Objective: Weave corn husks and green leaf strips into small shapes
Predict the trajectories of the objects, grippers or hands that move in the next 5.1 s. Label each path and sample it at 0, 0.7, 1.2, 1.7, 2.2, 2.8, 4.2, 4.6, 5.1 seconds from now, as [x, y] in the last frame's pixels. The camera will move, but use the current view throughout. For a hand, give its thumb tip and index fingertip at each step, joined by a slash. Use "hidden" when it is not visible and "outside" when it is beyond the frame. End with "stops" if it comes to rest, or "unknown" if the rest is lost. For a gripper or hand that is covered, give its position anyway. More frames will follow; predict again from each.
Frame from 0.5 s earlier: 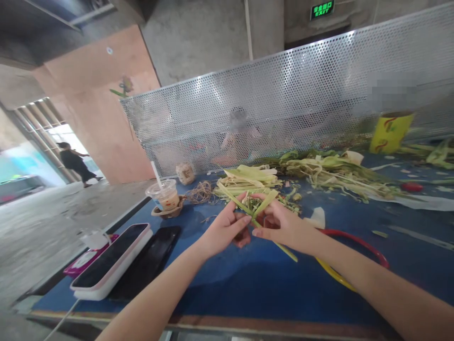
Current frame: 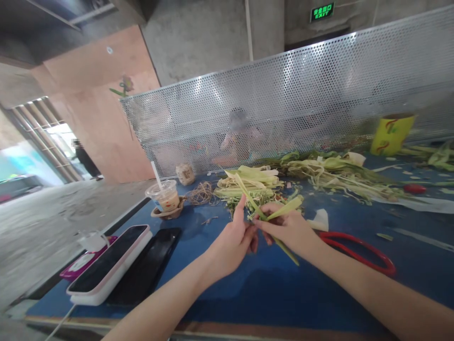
crossed corn husk and green leaf strips: [261, 217] [266, 214] [268, 214] [263, 212] [254, 224] [257, 234] [260, 221] [258, 223] [257, 227]
left hand: [254, 226]/[243, 198] [256, 227]/[259, 224] [260, 230]/[257, 251] [256, 232]/[258, 220] [262, 229]/[263, 223] [267, 234]/[264, 247] [272, 248]/[247, 206] [252, 215]/[259, 207] [246, 212]/[253, 198]
right hand: [251, 225]/[253, 224] [255, 219]/[261, 218] [259, 214]/[266, 215] [264, 206]/[257, 205] [261, 219]/[265, 224] [273, 210]/[280, 224] [252, 225]/[258, 229] [250, 227]/[257, 230] [250, 227]/[256, 239]

